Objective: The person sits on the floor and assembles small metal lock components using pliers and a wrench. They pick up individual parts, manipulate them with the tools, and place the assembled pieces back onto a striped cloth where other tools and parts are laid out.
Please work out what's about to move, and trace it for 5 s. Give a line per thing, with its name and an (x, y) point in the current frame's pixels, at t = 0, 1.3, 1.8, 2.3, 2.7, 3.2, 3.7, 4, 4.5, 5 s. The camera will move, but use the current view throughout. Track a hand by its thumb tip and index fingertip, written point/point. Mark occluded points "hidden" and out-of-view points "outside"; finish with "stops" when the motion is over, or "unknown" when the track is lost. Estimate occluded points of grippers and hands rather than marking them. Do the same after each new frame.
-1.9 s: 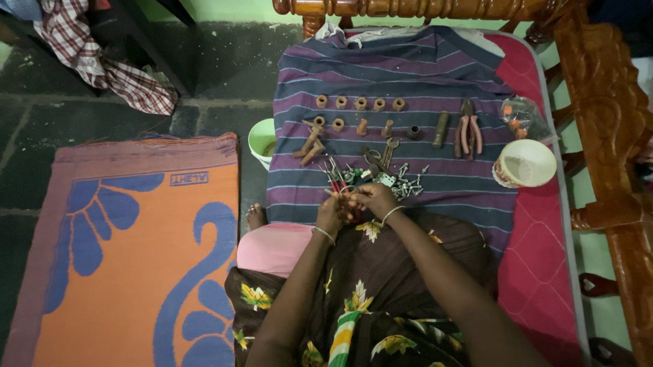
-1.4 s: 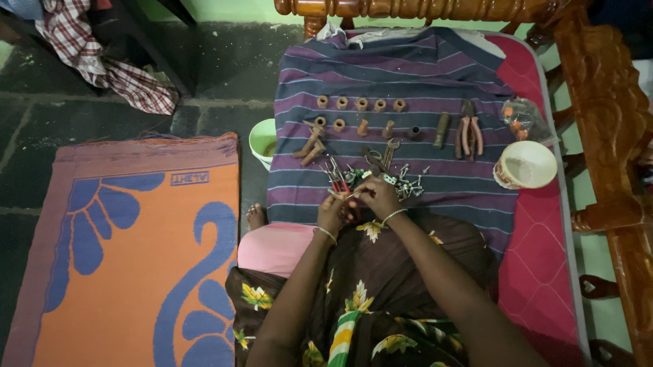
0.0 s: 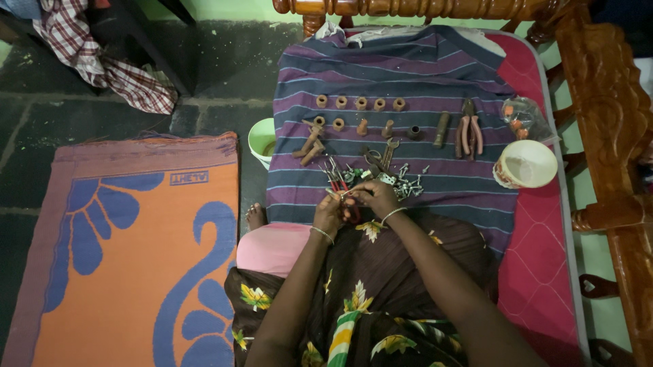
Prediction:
metal key ring with small key: (347, 192) (347, 191) (355, 195) (354, 188) (399, 144) (461, 106) (437, 107) stops
left hand: (336, 194)/(345, 194) (342, 198)/(341, 193) (342, 198)/(341, 194) (333, 195)/(335, 192) (326, 192)/(328, 190) (332, 193)/(333, 192) (336, 196)/(336, 196) (336, 197)/(336, 196) (337, 197)/(334, 193) (341, 196)/(338, 191)
right hand: (354, 193)/(353, 191) (350, 205)/(351, 192) (360, 189)/(357, 186) (361, 185)/(357, 185) (409, 156)/(410, 154) (459, 116)/(459, 116) (449, 112)/(449, 110) (449, 116)/(449, 110) (397, 148)/(394, 144) (347, 212)/(347, 195)

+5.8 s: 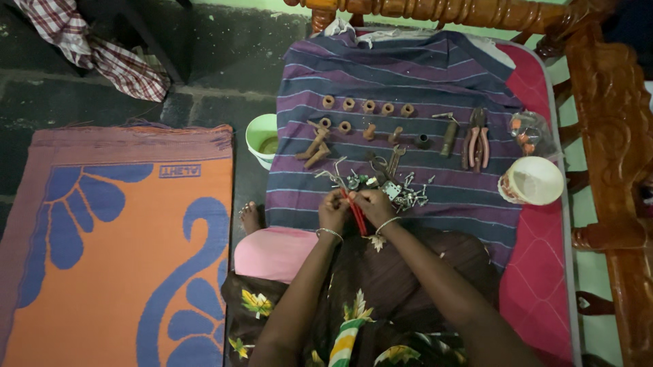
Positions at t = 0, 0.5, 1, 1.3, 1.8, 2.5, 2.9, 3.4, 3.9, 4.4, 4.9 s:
red U-handled tool with metal prongs: (350, 200) (330, 198) (338, 188) (349, 190) (349, 190) (355, 193) (354, 191) (351, 190) (346, 186) (344, 177) (483, 122)
left hand: (349, 201)/(346, 193) (327, 195)/(328, 190) (337, 190)/(339, 182) (352, 194)/(353, 184) (350, 197)/(352, 185) (351, 198)/(355, 188) (350, 197)/(352, 184) (344, 196)/(346, 184) (343, 192)/(342, 185) (339, 188)/(340, 179) (347, 193)/(346, 185)
right hand: (352, 195)/(354, 204) (344, 208)/(347, 206) (346, 201)/(352, 199) (354, 189)/(356, 188) (354, 188)/(357, 188) (360, 183)/(359, 187) (364, 180)/(360, 178) (357, 183)/(355, 187) (346, 203)/(345, 190) (351, 199)/(351, 183) (470, 143)/(483, 134)

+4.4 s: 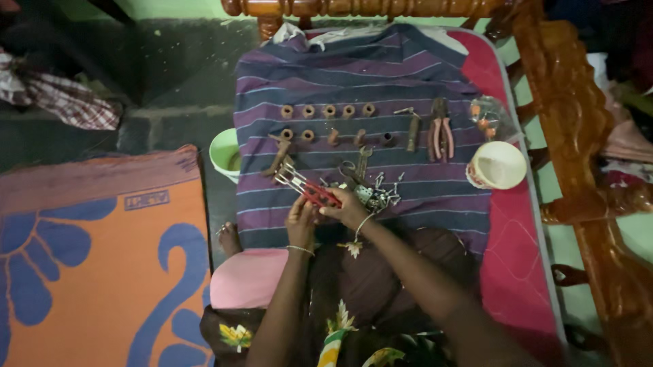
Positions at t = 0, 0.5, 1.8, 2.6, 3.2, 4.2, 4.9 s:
red U-handled tool with metal prongs: (311, 191) (443, 118) (454, 120) (448, 136) stops
small cream and metal lock part: (341, 188) (341, 188) (341, 188) (341, 188) (338, 195) (322, 207) (312, 206)
left hand: (309, 202)/(309, 192) (318, 205)/(317, 197) (324, 208)/(322, 200) (324, 207)/(324, 199) (324, 208)/(323, 200) (319, 208)/(322, 203) (307, 204)/(315, 201)
right hand: (322, 211)/(321, 195) (434, 140)/(445, 130) (434, 138)/(435, 134) (347, 189)/(354, 182) (345, 201)/(355, 188) (328, 218)/(325, 199) (327, 211)/(320, 205)

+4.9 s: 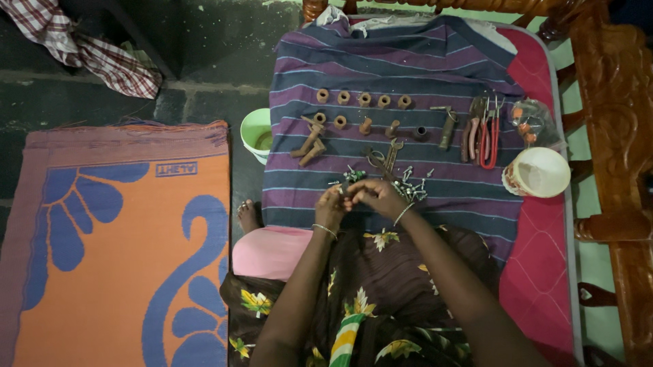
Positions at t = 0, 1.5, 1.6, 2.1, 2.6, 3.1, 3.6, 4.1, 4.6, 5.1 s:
small cream and metal lock part: (342, 191) (342, 191) (340, 191) (343, 193) (326, 191) (328, 191) (332, 194) stops
silver hinge plate with holes: (389, 191) (389, 191) (389, 191) (385, 192) (370, 196) (362, 200) stops
left hand: (335, 188)/(343, 186) (344, 194)/(343, 185) (343, 194)/(341, 184) (344, 196)/(342, 188) (329, 193)/(323, 186) (328, 197)/(326, 191) (332, 200)/(331, 193) (330, 201)/(332, 192) (333, 196)/(336, 188) (338, 198)/(341, 187)
right hand: (356, 196)/(350, 190) (383, 176)/(381, 172) (394, 177)/(392, 171) (393, 183)/(388, 182) (373, 190)/(371, 187) (387, 177)/(383, 175) (398, 183)/(397, 176) (394, 181)/(396, 167) (406, 173)/(406, 159) (426, 171)/(426, 164)

